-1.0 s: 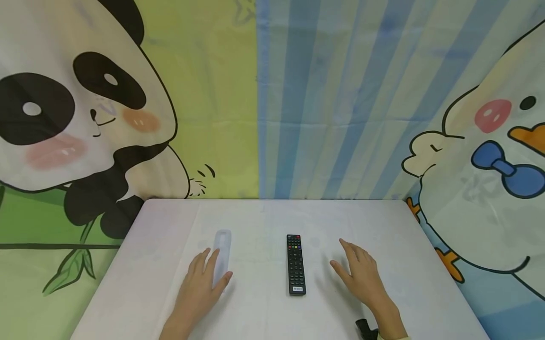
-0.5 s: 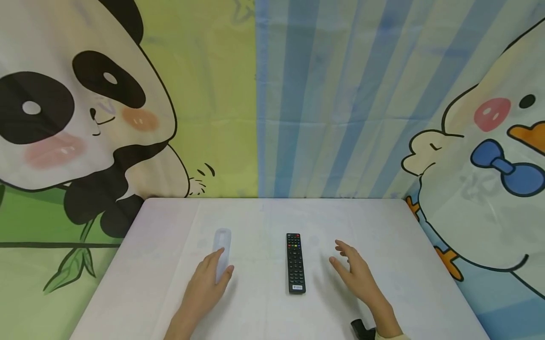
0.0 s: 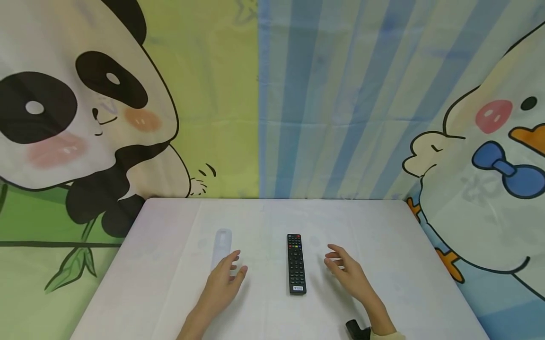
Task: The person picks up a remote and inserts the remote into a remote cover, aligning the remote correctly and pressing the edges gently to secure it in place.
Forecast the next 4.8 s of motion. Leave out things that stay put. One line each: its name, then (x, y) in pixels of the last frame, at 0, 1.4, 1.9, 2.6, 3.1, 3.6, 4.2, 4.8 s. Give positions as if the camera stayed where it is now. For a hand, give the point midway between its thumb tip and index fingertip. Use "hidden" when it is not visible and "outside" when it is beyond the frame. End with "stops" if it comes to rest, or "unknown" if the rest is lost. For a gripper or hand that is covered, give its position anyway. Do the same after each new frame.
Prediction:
black remote control: (295, 263) (295, 263) (296, 264) (295, 264) (291, 261) (285, 264) stops
left hand: (240, 262) (279, 260) (285, 263) (286, 266) (281, 264) (274, 266) stops
right hand: (324, 254) (306, 256) (301, 258) (299, 264) (296, 262) (288, 263) stops

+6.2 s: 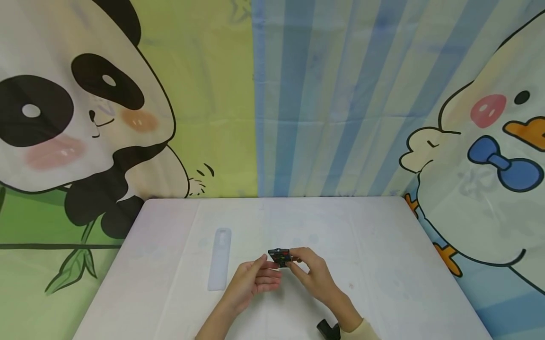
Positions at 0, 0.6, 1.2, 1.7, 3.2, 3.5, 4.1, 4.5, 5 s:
black remote control: (283, 256) (278, 264) (282, 260) (283, 259) (283, 261) (283, 257) (273, 246) (258, 234) (248, 218)
left hand: (271, 264) (272, 267) (275, 267) (277, 268) (276, 270) (268, 269) (220, 256) (211, 255) (211, 257)
right hand: (284, 261) (283, 264) (288, 258) (293, 248) (286, 252) (285, 248) (275, 238) (261, 227) (250, 212)

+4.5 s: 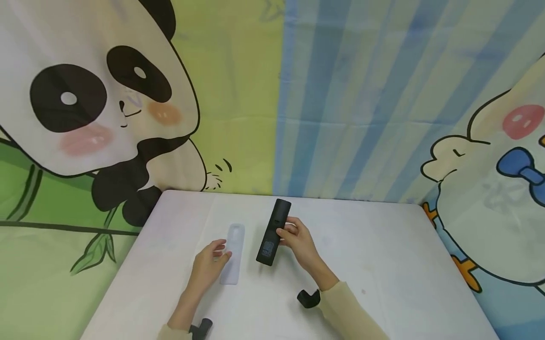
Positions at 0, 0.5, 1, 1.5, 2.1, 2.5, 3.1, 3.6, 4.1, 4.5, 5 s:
black remote control: (273, 232) (263, 215) (256, 214) (251, 212) (245, 214) (244, 216) (244, 219) (245, 221) (245, 222) (252, 227) (266, 229)
translucent silicone remote cover: (233, 254) (233, 254) (233, 254) (233, 254) (232, 254) (232, 257) (232, 262) (232, 267) (234, 272) (240, 281) (257, 285)
left hand: (225, 249) (225, 251) (225, 250) (226, 247) (226, 246) (226, 245) (225, 243) (227, 244) (230, 247) (239, 252) (257, 255)
right hand: (276, 225) (266, 210) (259, 208) (253, 207) (246, 208) (245, 210) (246, 213) (247, 214) (246, 215) (252, 219) (267, 220)

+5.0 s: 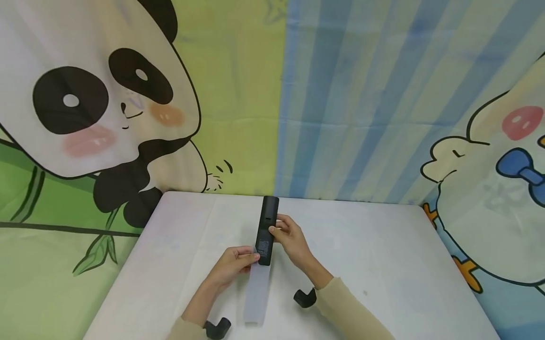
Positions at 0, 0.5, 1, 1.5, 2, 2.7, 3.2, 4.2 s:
translucent silicone remote cover: (258, 286) (269, 286) (269, 281) (271, 278) (271, 280) (270, 282) (271, 281) (274, 280)
left hand: (257, 256) (266, 260) (263, 256) (266, 252) (268, 253) stops
right hand: (268, 221) (278, 224) (281, 248) (279, 255) (276, 257) (278, 261) (280, 261) (284, 259)

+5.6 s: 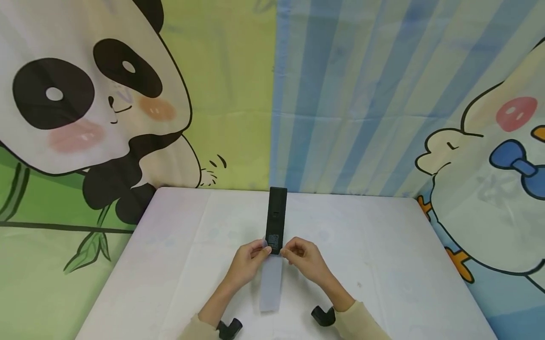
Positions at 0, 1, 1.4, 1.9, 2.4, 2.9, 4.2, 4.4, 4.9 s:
black remote control: (276, 222) (281, 229) (280, 235) (278, 237) (284, 240) (285, 244) (282, 250) stops
translucent silicone remote cover: (272, 278) (277, 289) (275, 291) (273, 290) (278, 293) (281, 298) (276, 295) (282, 293) (282, 291)
left hand: (268, 248) (273, 257) (274, 258) (272, 256) (279, 260) (279, 262) (276, 258) (275, 261) (270, 260)
right hand: (281, 254) (282, 235) (283, 241) (281, 245) (287, 243) (286, 233) (284, 237) (285, 235) (283, 239)

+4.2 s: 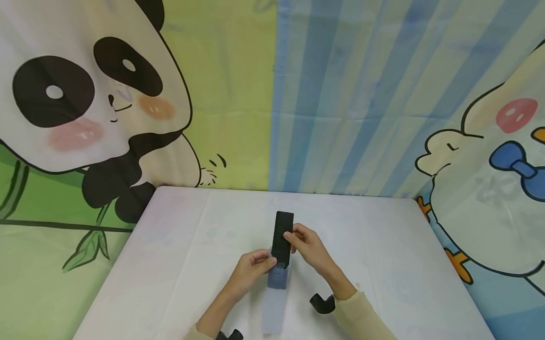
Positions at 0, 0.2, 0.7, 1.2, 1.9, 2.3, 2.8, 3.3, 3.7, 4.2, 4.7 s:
black remote control: (281, 249) (284, 248) (282, 248) (284, 246) (269, 236) (271, 239) (272, 245) (270, 251) (267, 256) (268, 248) (278, 248)
translucent silicone remote cover: (275, 295) (281, 293) (281, 291) (280, 287) (270, 279) (268, 282) (273, 288) (273, 296) (269, 301) (273, 290) (279, 288)
left hand: (275, 258) (274, 261) (270, 260) (272, 255) (267, 250) (268, 249) (264, 234) (261, 228) (260, 232) (259, 226) (270, 228)
right hand: (283, 237) (284, 234) (283, 239) (285, 235) (281, 246) (280, 260) (281, 264) (281, 269) (276, 269) (277, 259) (279, 239)

